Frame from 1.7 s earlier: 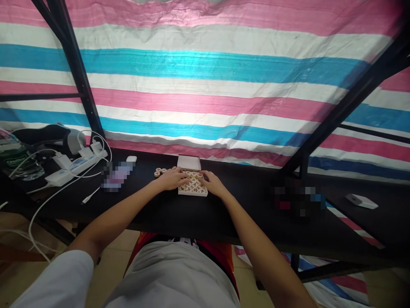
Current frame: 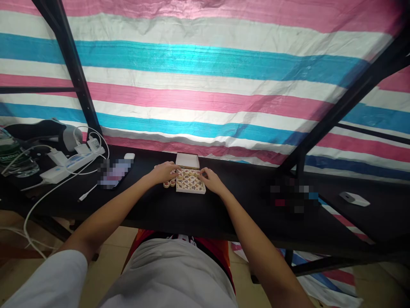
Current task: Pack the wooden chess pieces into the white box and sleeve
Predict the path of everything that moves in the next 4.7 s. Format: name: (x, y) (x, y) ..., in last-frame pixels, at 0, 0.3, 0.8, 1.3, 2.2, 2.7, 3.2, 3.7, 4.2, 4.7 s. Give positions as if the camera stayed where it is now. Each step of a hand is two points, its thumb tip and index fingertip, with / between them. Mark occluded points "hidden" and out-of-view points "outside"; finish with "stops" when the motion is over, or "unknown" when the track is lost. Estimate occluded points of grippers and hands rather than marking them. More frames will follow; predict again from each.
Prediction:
round wooden chess piece: (157, 168) (157, 168) (166, 161) hidden hidden hidden hidden hidden hidden hidden
round wooden chess piece: (160, 175) (160, 175) (160, 175) (161, 172) (163, 166) (187, 174) hidden hidden hidden hidden
round wooden chess piece: (166, 185) (166, 185) (166, 185) (166, 185) (166, 185) (166, 185) (166, 185) (165, 182) (183, 174) hidden
left hand: (177, 173)/(180, 170) (157, 168)/(159, 167) (169, 163)/(168, 164) (188, 177)/(186, 178) (167, 172)/(167, 169) (191, 179)/(189, 173) (169, 182)/(163, 181) (167, 188)/(162, 184) (187, 181)/(190, 176) (174, 173)/(174, 172)
right hand: (199, 176)/(200, 175) (199, 175)/(198, 168) (199, 175)/(198, 168) (198, 175)/(198, 168) (201, 171)/(201, 164) (191, 180)/(189, 175) (194, 180)/(194, 178) (197, 176)/(193, 175) (187, 182)/(186, 177) (202, 177)/(201, 175)

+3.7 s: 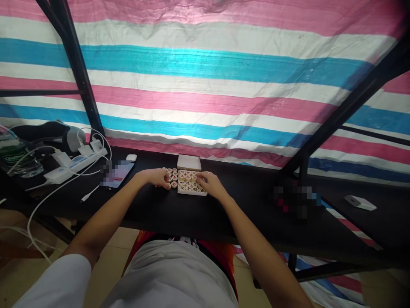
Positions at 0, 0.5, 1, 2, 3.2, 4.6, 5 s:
round wooden chess piece: (167, 184) (185, 176) hidden hidden hidden hidden hidden
left hand: (169, 190)/(164, 186) (189, 183)/(192, 178) (176, 175)/(176, 174) (174, 176)/(172, 175) (163, 173)/(161, 172) (169, 174)/(170, 173) (167, 179)/(167, 176)
right hand: (199, 179)/(195, 177) (189, 184)/(188, 179) (204, 179)/(203, 177) stops

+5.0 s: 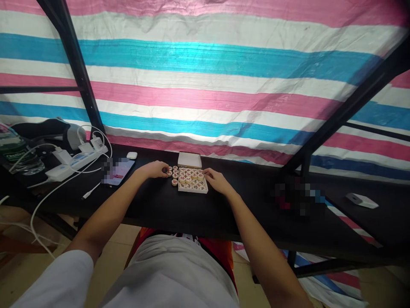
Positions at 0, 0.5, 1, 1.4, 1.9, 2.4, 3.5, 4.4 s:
round wooden chess piece: (169, 173) (182, 173) hidden hidden hidden hidden hidden hidden
round wooden chess piece: (175, 172) hidden hidden hidden hidden hidden (175, 173) (182, 183)
left hand: (167, 177)/(167, 173) (182, 174)/(180, 174) (182, 172)/(179, 174) (174, 189)/(172, 182) (174, 187)/(169, 185) (178, 177)/(171, 177) (176, 179)/(176, 177) (184, 188)/(184, 190)
right hand: (205, 176)/(201, 175) (198, 175)/(195, 172) (198, 182)/(199, 180) (194, 183)/(195, 184) (198, 177)/(197, 178) (189, 183)/(188, 176) (201, 185)/(204, 184) (203, 175)/(202, 176)

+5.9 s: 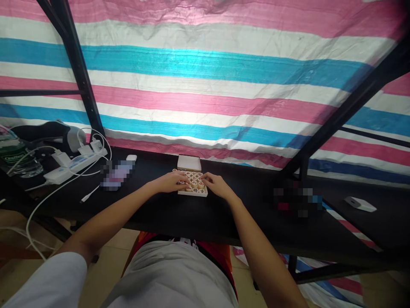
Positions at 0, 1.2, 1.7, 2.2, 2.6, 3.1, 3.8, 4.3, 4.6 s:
yellow printed box lid: (189, 163) (189, 163) (189, 163) (189, 163) (190, 162) (196, 161) (194, 178) (193, 183) (193, 183)
left hand: (188, 185)/(189, 185) (195, 187)/(197, 188) (172, 175)/(173, 173) (202, 190)/(203, 192) (186, 171)/(187, 171) (182, 169)/(182, 162) (180, 158)/(182, 163) (191, 181)/(183, 167) (191, 179)/(183, 178)
right hand: (203, 179)/(201, 180) (203, 179)/(202, 180) (204, 179)/(201, 180) (208, 176)/(203, 177) (205, 171)/(199, 165) (207, 171)/(207, 167) (208, 171)/(203, 173) (199, 180)/(199, 171) (198, 180)/(201, 179)

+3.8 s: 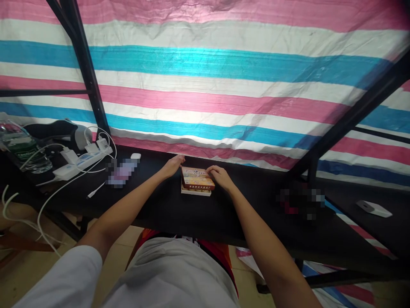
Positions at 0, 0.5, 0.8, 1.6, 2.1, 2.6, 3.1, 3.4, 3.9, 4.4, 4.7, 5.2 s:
white box tray: (195, 191) hidden hidden hidden hidden (199, 167) (197, 168) (197, 167) hidden hidden hidden hidden
yellow printed box lid: (197, 178) (196, 182) (196, 182) (195, 170) (195, 168) (211, 164) (207, 164) (204, 165) (199, 166) (200, 167) (196, 172) (198, 157)
left hand: (184, 157)/(185, 163) (194, 180)/(186, 166) (194, 179)/(186, 177) (190, 164)/(189, 164) (193, 165)/(188, 163) (194, 169)/(196, 164) (189, 162)/(185, 167) (188, 162)/(185, 166) (184, 165)/(188, 162) (184, 162)/(188, 165) (187, 163)/(188, 161) (190, 159)/(188, 159)
right hand: (211, 171)/(206, 173) (202, 180)/(203, 171) (201, 179)/(205, 179) (203, 167)/(206, 161) (200, 168)/(200, 165) (201, 167)/(201, 164) (203, 168)/(200, 170) (203, 169)/(200, 173) (208, 170)/(207, 161) (209, 167)/(207, 163) (204, 173)/(202, 166) (212, 159)/(198, 165)

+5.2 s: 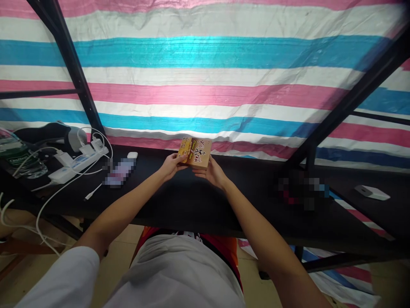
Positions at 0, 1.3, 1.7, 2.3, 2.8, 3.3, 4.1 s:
yellow printed box lid: (195, 152) (192, 170) (194, 166) (202, 167) (206, 176) (195, 156) (197, 161)
left hand: (187, 155)/(184, 155) (188, 161)/(185, 162) (189, 160)/(188, 165) (194, 174)/(190, 170) (198, 180)/(196, 172) (188, 157)/(190, 159) (190, 165)/(186, 159)
right hand: (208, 154)/(195, 160) (200, 164)/(197, 167) (203, 159)/(199, 161) (200, 172)/(198, 165) (204, 168)/(202, 162) (215, 156)/(204, 158) (203, 164)/(202, 159)

